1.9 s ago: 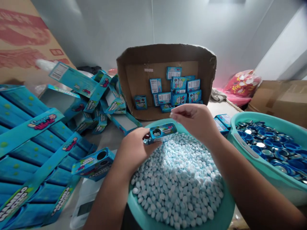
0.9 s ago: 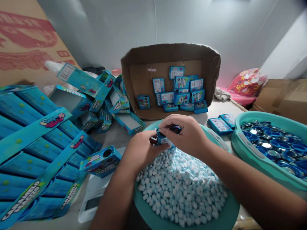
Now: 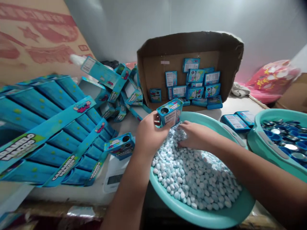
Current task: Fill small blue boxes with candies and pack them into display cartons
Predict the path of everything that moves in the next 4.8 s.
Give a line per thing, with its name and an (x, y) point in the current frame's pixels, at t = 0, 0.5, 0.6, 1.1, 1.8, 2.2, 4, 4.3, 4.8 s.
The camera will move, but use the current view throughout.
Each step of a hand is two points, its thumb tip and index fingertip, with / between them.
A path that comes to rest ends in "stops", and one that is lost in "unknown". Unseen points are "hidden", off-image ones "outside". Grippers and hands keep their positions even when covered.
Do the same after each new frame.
small blue candy box: (170, 113) (170, 113) (168, 112) (171, 118) (168, 118) (168, 119) (187, 119) stops
left hand: (174, 121)/(167, 118) (172, 120)/(165, 117) (172, 121)/(165, 118) (174, 127)/(167, 122) (173, 124)/(165, 121) (173, 126)/(165, 123) (169, 144)/(173, 149) (173, 146)/(174, 151) (178, 158)/(181, 161)
right hand: (178, 143)/(177, 132) (167, 158)/(164, 138) (173, 150)/(169, 134) (168, 187)/(159, 157) (176, 150)/(170, 142) (158, 171)/(151, 157) (186, 114)/(190, 110) (187, 115)/(188, 112) (188, 115)/(187, 113)

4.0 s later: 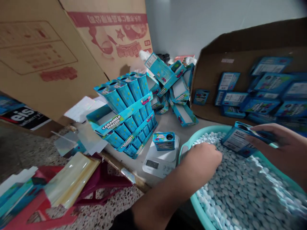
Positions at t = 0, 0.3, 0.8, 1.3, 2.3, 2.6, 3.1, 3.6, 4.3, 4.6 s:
small blue candy box: (244, 140) (246, 141) (249, 141) (250, 142) (249, 142) (250, 142) (250, 142) (250, 142) (250, 143) (247, 143)
left hand: (211, 159)/(213, 165) (215, 163)/(214, 168) (219, 179)/(221, 183) (227, 182)/(227, 182) (172, 136)/(173, 135) (174, 136)/(176, 132) (175, 136)/(173, 136) (169, 138)/(168, 136) (213, 180)/(210, 177) (213, 185)/(216, 191)
right hand: (245, 135)/(251, 130) (248, 137)/(249, 133) (250, 138)/(248, 134) (249, 139)/(249, 135) (248, 139)/(248, 135) (250, 139)/(248, 135) (248, 141)/(248, 136) (250, 140)/(248, 135) (250, 141)/(249, 136) (247, 142)/(248, 136)

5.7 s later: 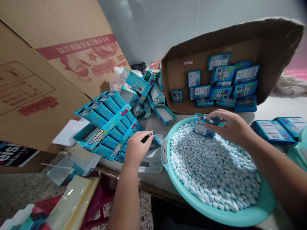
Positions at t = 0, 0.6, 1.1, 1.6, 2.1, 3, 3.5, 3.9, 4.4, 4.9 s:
left hand: (153, 135)/(153, 133) (182, 156)/(182, 150) (199, 177)/(198, 180) (207, 181)/(207, 179) (142, 142)/(145, 141) (197, 165)/(201, 161) (210, 176)/(204, 176) (205, 180)/(202, 182) (204, 176)/(207, 174) (150, 133)/(151, 132)

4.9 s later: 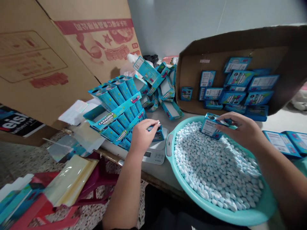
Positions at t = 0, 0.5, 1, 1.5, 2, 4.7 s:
small blue candy box: (213, 127) (213, 127) (213, 127) (213, 126) (213, 126) (197, 132)
left hand: (158, 124)/(159, 123) (158, 128)/(161, 126) (154, 127)/(154, 125) (194, 169)/(195, 163) (205, 185)/(201, 184) (208, 159)/(186, 114)

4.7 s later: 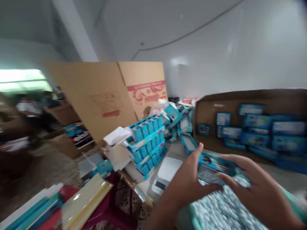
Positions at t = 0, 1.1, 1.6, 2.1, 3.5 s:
small blue candy box: (215, 169) (168, 164) stops
left hand: (221, 193)/(199, 147) (141, 186)/(137, 183) (140, 190)/(140, 189) (150, 185)/(145, 178) (161, 167)/(155, 161)

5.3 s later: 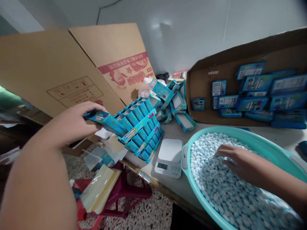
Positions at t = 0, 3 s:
small blue candy box: (106, 122) (111, 131)
left hand: (109, 122)/(103, 114) (262, 202)/(262, 180)
right hand: (223, 160)/(214, 161) (247, 201)/(251, 200)

